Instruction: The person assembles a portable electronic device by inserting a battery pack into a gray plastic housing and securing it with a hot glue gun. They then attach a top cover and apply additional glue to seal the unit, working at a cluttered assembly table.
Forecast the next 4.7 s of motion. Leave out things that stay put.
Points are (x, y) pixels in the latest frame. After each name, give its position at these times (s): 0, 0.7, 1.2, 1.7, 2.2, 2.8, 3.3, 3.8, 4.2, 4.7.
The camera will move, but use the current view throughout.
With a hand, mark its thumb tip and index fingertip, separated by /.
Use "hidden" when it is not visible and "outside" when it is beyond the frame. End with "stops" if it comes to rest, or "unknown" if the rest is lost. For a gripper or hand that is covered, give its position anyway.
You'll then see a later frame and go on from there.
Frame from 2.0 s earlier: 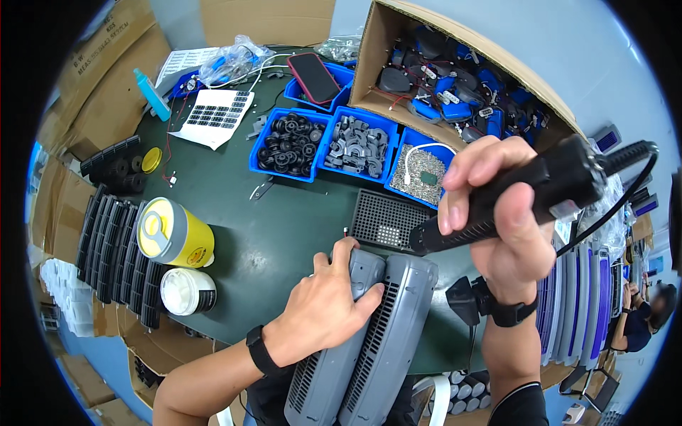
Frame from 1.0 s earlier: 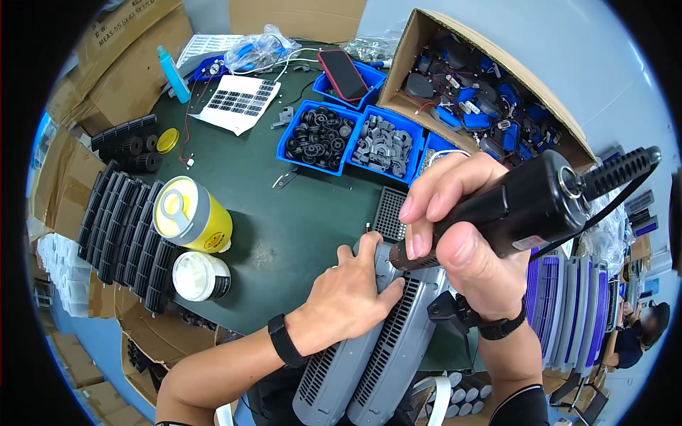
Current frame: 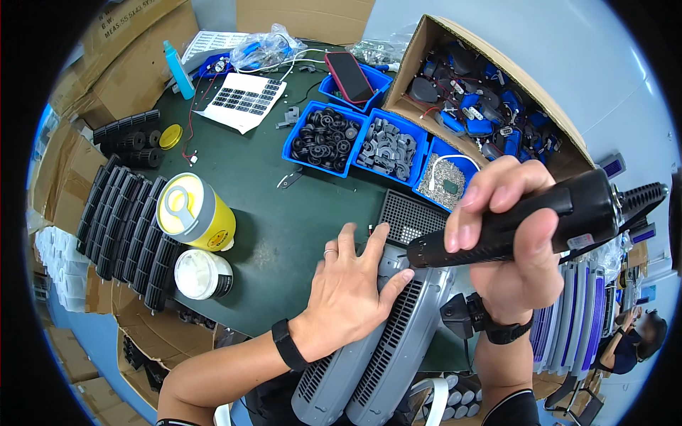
black electric screwdriver: (517, 227) (514, 243) (507, 240) (502, 235) (487, 226) (483, 228) (501, 244) (508, 202) (497, 200) (503, 207)
gray plastic tower housing with round base: (346, 341) (347, 340) (346, 341) (346, 339) (346, 341) (345, 343) (345, 342) (376, 345) stops
left hand: (405, 273)/(376, 233) (386, 275)/(388, 262) (386, 276)/(387, 265) (396, 277)/(384, 239) (403, 283)/(377, 245) (403, 284)/(379, 249) (401, 283)/(377, 245) (397, 356)/(371, 298) (392, 360)/(368, 298) (393, 362)/(360, 300)
right hand: (551, 228)/(498, 198) (591, 255)/(514, 216) (564, 243)/(498, 209) (542, 242)/(486, 205) (451, 234)/(444, 204) (412, 250)/(426, 216) (435, 290)/(439, 225) (494, 184)/(487, 184) (474, 185)/(471, 187) (486, 190)/(485, 191)

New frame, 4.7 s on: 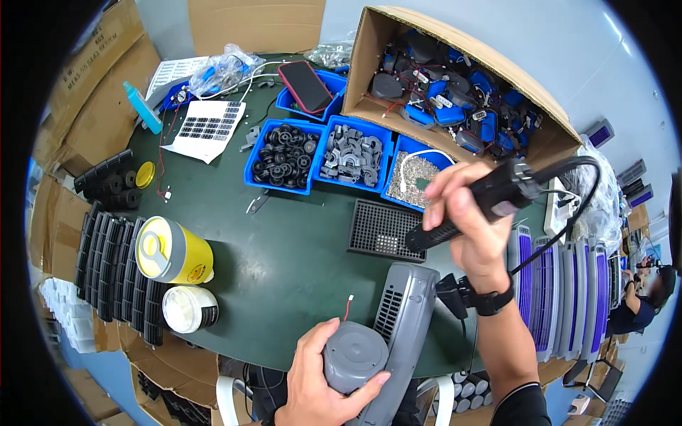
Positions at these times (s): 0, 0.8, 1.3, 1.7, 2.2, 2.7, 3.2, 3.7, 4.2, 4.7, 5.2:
black electric screwdriver: (472, 208) (401, 239) (460, 210) (467, 195) (457, 203) (503, 226) (468, 256) (463, 260) (461, 259) (459, 258) (457, 264)
right hand: (449, 193)/(451, 192) (427, 135)/(387, 193) (518, 126)/(465, 148) (467, 159)/(450, 173) (421, 190)/(420, 198) (565, 155)/(507, 176) (518, 170)/(467, 210) (511, 173)/(458, 218) unknown

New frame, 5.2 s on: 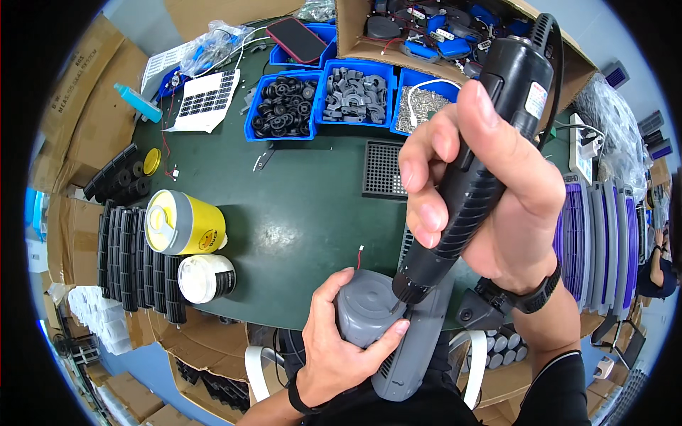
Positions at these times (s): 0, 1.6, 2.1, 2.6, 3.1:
black electric screwdriver: (474, 176) (575, 152) (534, 126) (489, 116) (479, 120)
gray plastic tower housing with round base: (369, 312) (148, 336) (200, 113) (195, 133) (192, 134)
left hand: (402, 322)/(348, 271) (133, 353)/(83, 220) (152, 55)/(123, 54) (143, 91)/(112, 81) (70, 218)/(45, 207)
right hand: (472, 67)/(441, 149) (641, 88)/(608, 92) (550, 88)/(519, 95) (472, 87)/(456, 98) (414, 122)/(434, 116)

